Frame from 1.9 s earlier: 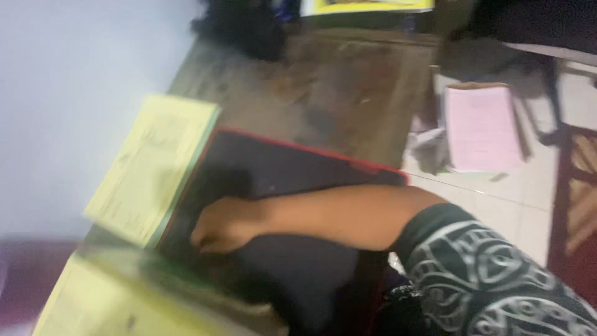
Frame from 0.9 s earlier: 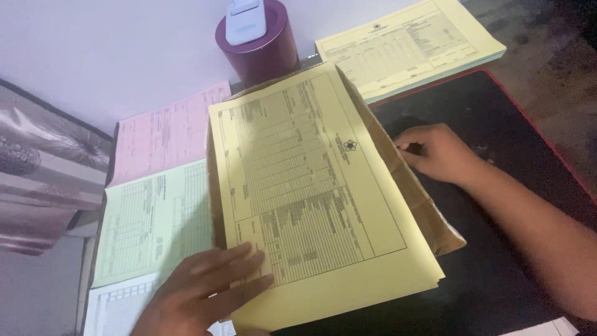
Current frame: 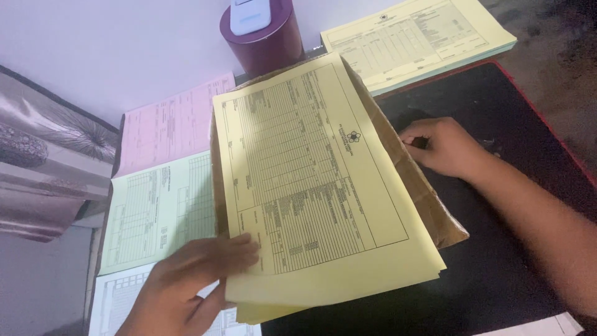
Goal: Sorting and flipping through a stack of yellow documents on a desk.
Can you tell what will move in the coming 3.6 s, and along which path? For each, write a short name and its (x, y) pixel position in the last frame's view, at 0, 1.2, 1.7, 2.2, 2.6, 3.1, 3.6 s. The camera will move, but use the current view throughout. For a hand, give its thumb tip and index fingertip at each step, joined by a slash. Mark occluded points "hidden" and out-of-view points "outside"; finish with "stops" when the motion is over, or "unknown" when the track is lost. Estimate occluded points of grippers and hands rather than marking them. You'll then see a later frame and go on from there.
yellow printed form: (311, 182) (358, 192) (359, 149) (399, 42) (414, 53) (411, 48) (409, 46)
left hand: (241, 283)/(253, 257) (246, 228)/(258, 218) (297, 225)/(316, 207) (314, 254)/(297, 191) (303, 259)/(294, 193) (312, 256)/(293, 191) (312, 247)/(292, 190)
right hand: (401, 147)/(399, 147) (474, 127)/(469, 108) (394, 197)/(386, 185) (437, 61)/(424, 53) (437, 60)/(429, 57) (433, 61)/(431, 67) (436, 59)/(436, 62)

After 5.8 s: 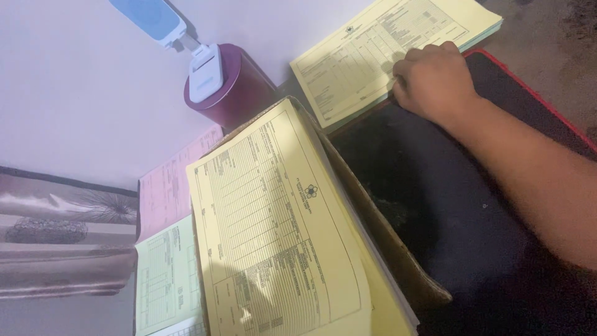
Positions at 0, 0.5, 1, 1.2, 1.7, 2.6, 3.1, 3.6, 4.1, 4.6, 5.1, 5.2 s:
yellow printed form: (390, 54) (405, 59) (405, 59) (405, 59) (405, 59) (405, 59) hidden hidden hidden hidden hidden hidden
yellow printed form: hidden hidden (275, 233) (275, 240) (265, 230) (304, 137) (371, 57) (385, 56) (389, 53) (389, 58) stops
right hand: (399, 81)/(406, 77) (358, 210)/(321, 171) (363, 312)/outside (386, 285)/(365, 304) outside/(272, 335) (336, 174)/(347, 180) (424, 68)/(424, 63) (419, 63)/(422, 62) (414, 72)/(412, 62) (484, 57)/(487, 17) (438, 68)/(435, 35) (436, 69)/(434, 43)

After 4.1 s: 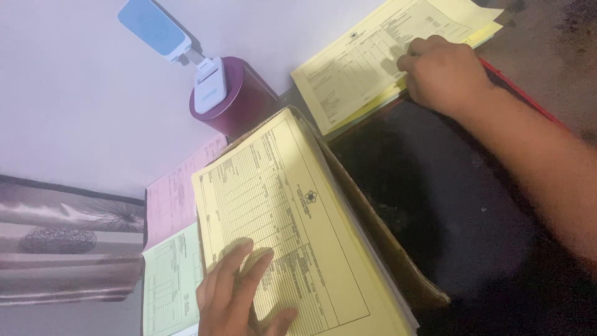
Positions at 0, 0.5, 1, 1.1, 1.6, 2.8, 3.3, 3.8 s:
left hand: (299, 307)/(269, 257) (299, 312)/(270, 259) (299, 312)/(271, 259) (298, 312)/(271, 259) (303, 306)/(274, 256) (296, 305)/(273, 261) outside outside
right hand: (412, 78)/(410, 68) (480, 62)/(482, 24) (436, 74)/(432, 43) (434, 75)/(432, 50) (367, 124)/(345, 94) (321, 132)/(311, 112) (432, 205)/(432, 200) (485, 136)/(490, 141)

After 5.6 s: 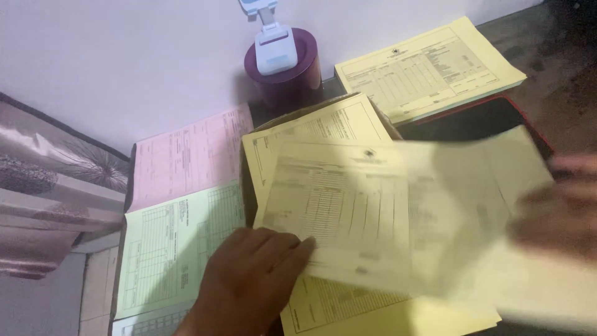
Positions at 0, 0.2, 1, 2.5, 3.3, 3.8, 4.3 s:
yellow printed form: (406, 219) (387, 170) (427, 73) (428, 67) (432, 65) (450, 53) (450, 53)
yellow printed form: (345, 294) (345, 294) (345, 294) (345, 294) (345, 294) (345, 294) (347, 204)
left hand: (297, 257)/(308, 243) (319, 252)/(329, 236) (351, 268)/(337, 208) (341, 269)/(326, 211) (331, 274)/(319, 275) (311, 310)/(329, 292) unknown
right hand: (548, 220)/(533, 225) (500, 224)/(505, 200) (456, 87)/(441, 84) (445, 94)/(437, 90) (420, 110)/(431, 89) (432, 274)/(422, 256) (416, 316)/(421, 307)

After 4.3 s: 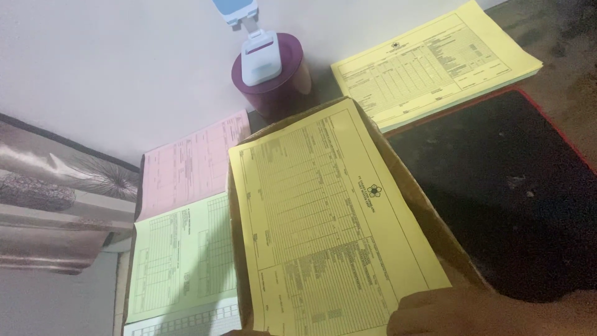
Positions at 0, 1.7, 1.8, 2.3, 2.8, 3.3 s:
yellow printed form: (331, 233) (324, 223) (325, 224) (326, 222) (320, 215) (339, 207)
right hand: outside outside/(372, 318) outside/(381, 323) (470, 332)/(421, 295) (454, 165)/(440, 162) (415, 272)/(404, 261)

